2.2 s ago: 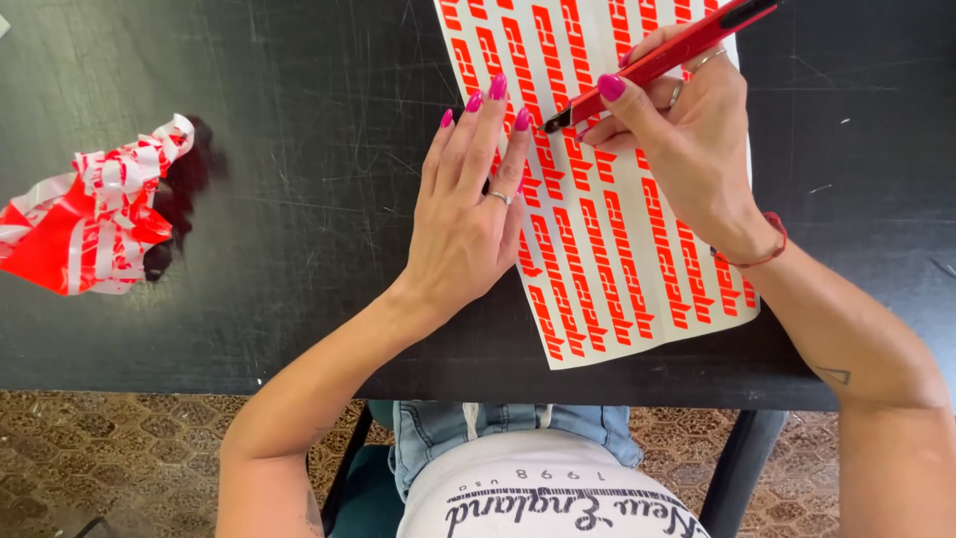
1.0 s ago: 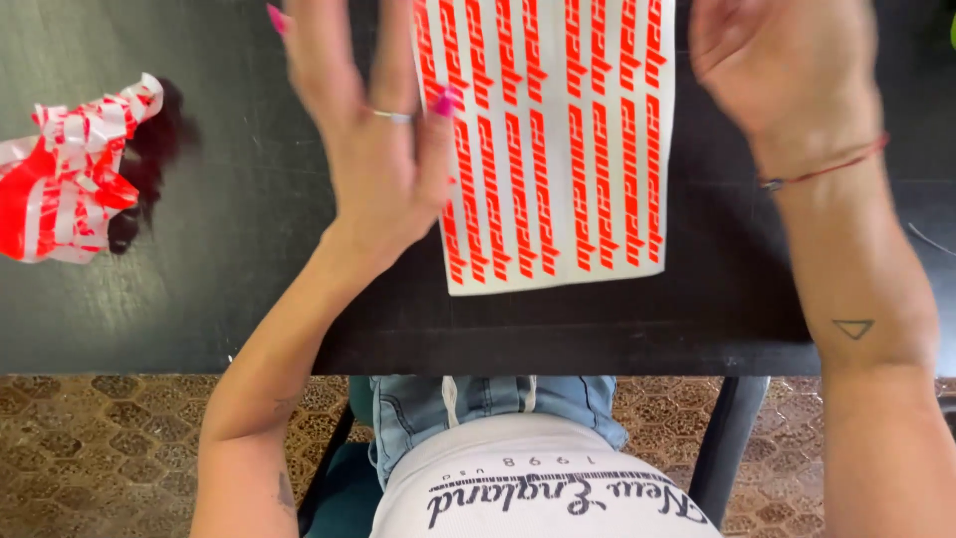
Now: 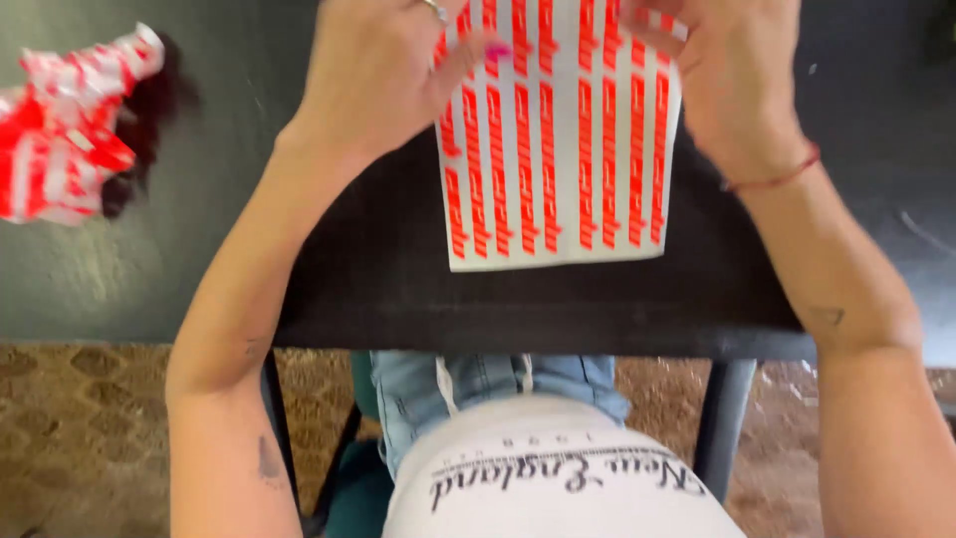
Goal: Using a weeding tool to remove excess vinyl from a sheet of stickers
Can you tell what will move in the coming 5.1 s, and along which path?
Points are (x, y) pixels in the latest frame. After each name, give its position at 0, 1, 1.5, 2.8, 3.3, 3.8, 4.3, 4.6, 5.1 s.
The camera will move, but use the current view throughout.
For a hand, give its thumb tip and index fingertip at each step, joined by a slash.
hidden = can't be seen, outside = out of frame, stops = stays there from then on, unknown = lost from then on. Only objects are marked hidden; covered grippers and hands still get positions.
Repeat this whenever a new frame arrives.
white sticker sheet with red lettering: (560, 67) (550, 14) (550, 14) (550, 14) (550, 14) (550, 14) (560, 46) (547, 58) (568, 64)
red craft knife with black tip: hidden outside outside outside outside outside outside (537, 42) (526, 71)
left hand: (510, 40)/(450, 15) (518, 62)/outside (519, 57)/outside (520, 61)/outside (519, 58)/outside (513, 46)/outside outside/(349, 11) (381, 52)/(378, 47) (439, 220)/(429, 205)

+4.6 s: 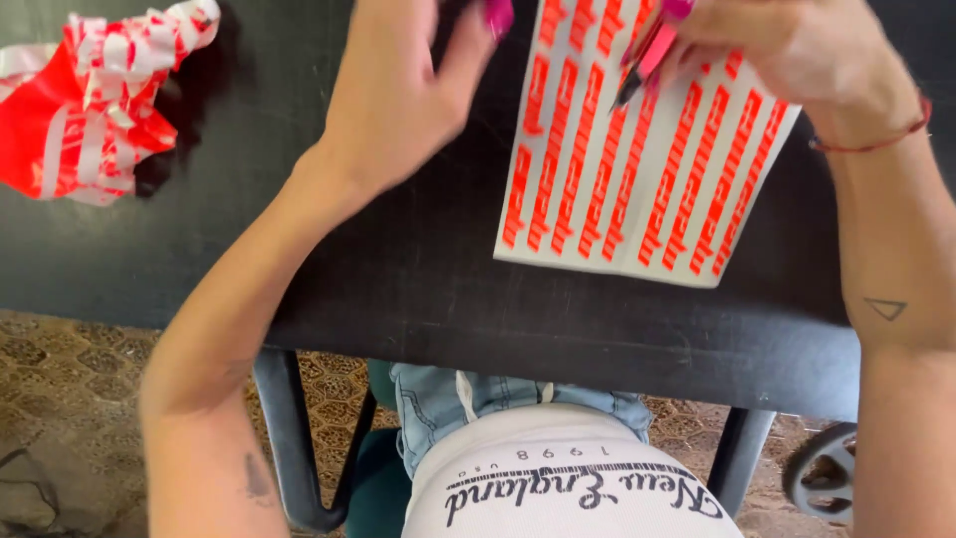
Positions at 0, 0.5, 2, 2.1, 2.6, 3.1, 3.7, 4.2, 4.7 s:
white sticker sheet with red lettering: (672, 52) (690, 65) stops
red craft knife with black tip: (665, 30) (652, 70) (662, 51) (668, 48) (700, 25) (705, 20) (712, 20) (715, 25) (720, 25)
left hand: (497, 13)/(497, 8) (507, 209)/(503, 193) (531, 127)/(522, 109) (536, 121)/(529, 107) (550, 107)/(547, 103) stops
right hand: (669, 10)/(652, 57) (625, 61)/(630, 59) (622, 46)/(628, 50) (624, 42)/(631, 50) (636, 37)/(654, 37) (640, 34)/(656, 26) (644, 36)/(663, 26) (643, 42)/(668, 28) (642, 45)/(664, 33)

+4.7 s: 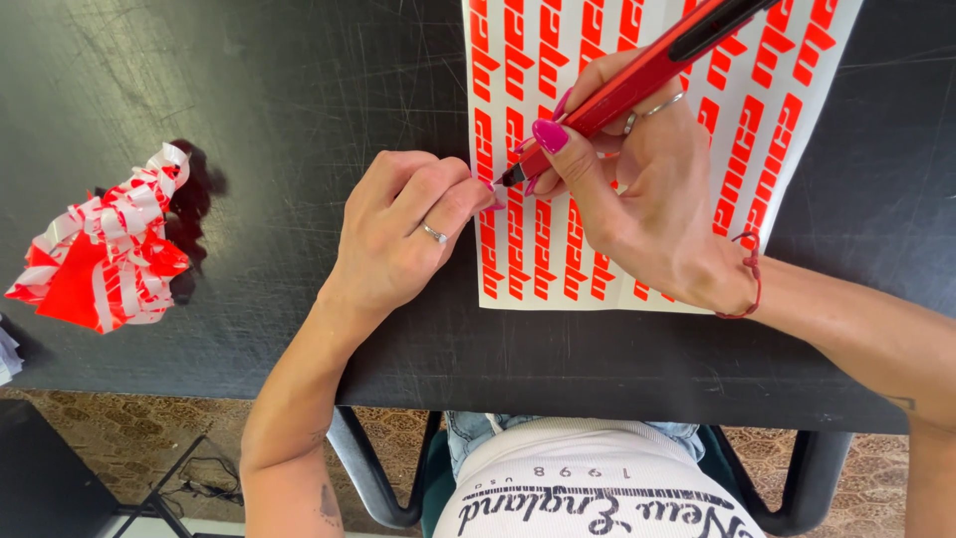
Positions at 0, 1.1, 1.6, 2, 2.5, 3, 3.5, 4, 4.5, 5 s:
red craft knife with black tip: (635, 82) (618, 96) (611, 93) (610, 90) (622, 85) (618, 86) (587, 106) (553, 135) (554, 135) (573, 121)
left hand: (487, 173)/(475, 187) (481, 185)/(469, 186) (470, 181)/(464, 187) (471, 182)/(476, 189) (471, 182)/(470, 194) (434, 200)/(450, 194) (439, 194)/(441, 193) (419, 202)/(436, 203) (460, 233)/(411, 221) (459, 202)/(441, 210)
right hand: (547, 123)/(571, 103) (536, 129)/(568, 102) (536, 126)/(566, 102) (527, 126)/(556, 106) (536, 125)/(565, 105) (534, 128)/(561, 103) (505, 133)/(532, 119) (488, 151)/(520, 133) (496, 152)/(519, 138) (504, 145)/(520, 134)

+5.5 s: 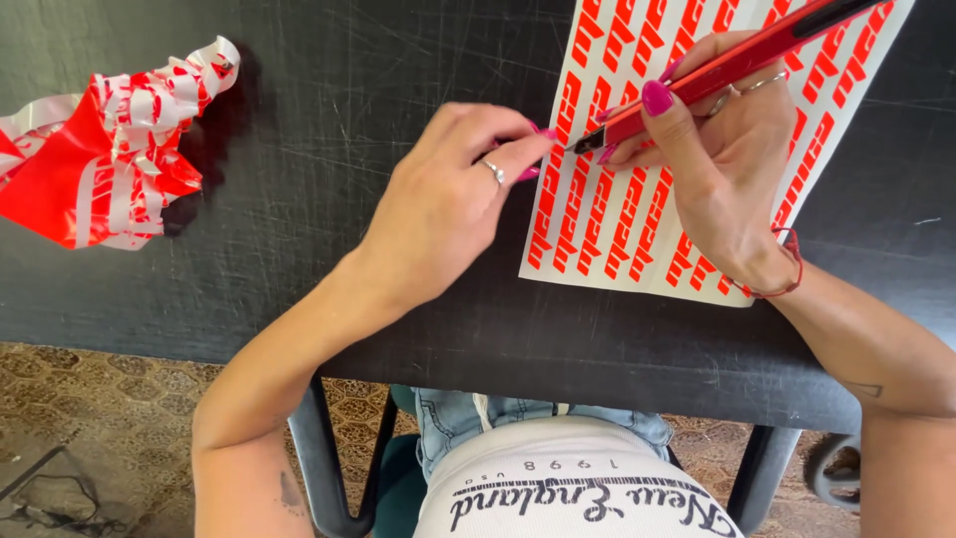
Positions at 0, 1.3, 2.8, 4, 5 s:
white sticker sheet with red lettering: (717, 87) (717, 87) (715, 70) (701, 128) (683, 132)
red craft knife with black tip: (732, 67) (722, 76) (686, 23) outside (605, 0)
left hand: (515, 167)/(547, 136) (493, 160)/(543, 134) (582, 275)/(534, 219) (471, 174)/(455, 116) (482, 169)/(480, 102)
right hand: (648, 81)/(672, 75) (633, 93)/(652, 93) (619, 36)/(648, 19) (557, 3)/outside (535, 16)/(570, 9)

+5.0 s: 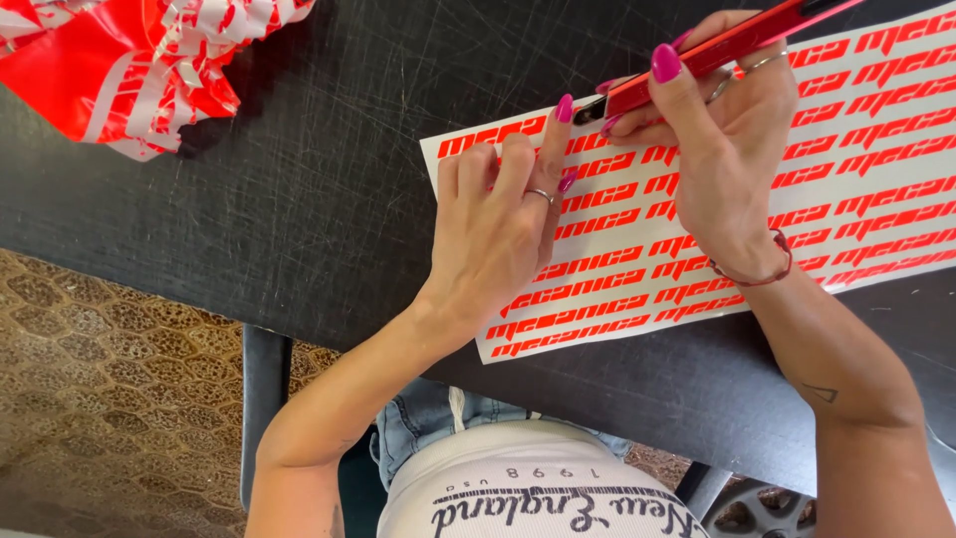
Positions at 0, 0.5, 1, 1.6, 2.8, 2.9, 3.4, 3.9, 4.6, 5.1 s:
red craft knife with black tip: (720, 54) (749, 51) (721, 58) (724, 55) (727, 59) (760, 58) (732, 62) (741, 58) (792, 45) (780, 42)
left hand: (533, 176)/(561, 112) (499, 187)/(513, 118) (498, 176)/(515, 122) (498, 179)/(517, 124) (531, 184)/(554, 114) (535, 188)/(552, 116) (526, 166)/(540, 103) (520, 168)/(541, 108) (551, 183)/(559, 120) (476, 163)/(486, 75)
right hand: (654, 50)/(681, 52) (699, 45)/(725, 39) (668, 55)/(687, 63) (662, 56)/(681, 58) (678, 56)/(701, 55) (700, 52)/(716, 51) (670, 57)/(687, 62) (667, 61)/(687, 64) (730, 40)/(741, 42) (729, 36)/(739, 42)

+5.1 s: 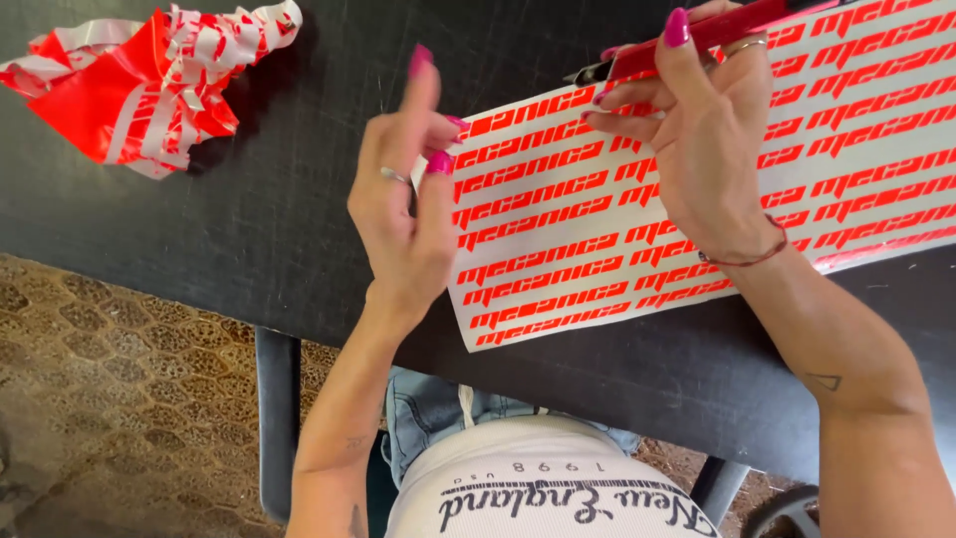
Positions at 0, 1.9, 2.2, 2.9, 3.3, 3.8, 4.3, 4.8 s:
red craft knife with black tip: (710, 34) hidden (535, 105) (634, 25) (625, 25) (617, 28) (610, 36) (610, 38)
left hand: (442, 165)/(436, 84) (496, 229)/(474, 165) (485, 199)/(478, 153) (470, 155)/(485, 115) (478, 150)/(486, 109) (467, 153)/(487, 112) (471, 152)/(484, 110) (461, 151)/(483, 112)

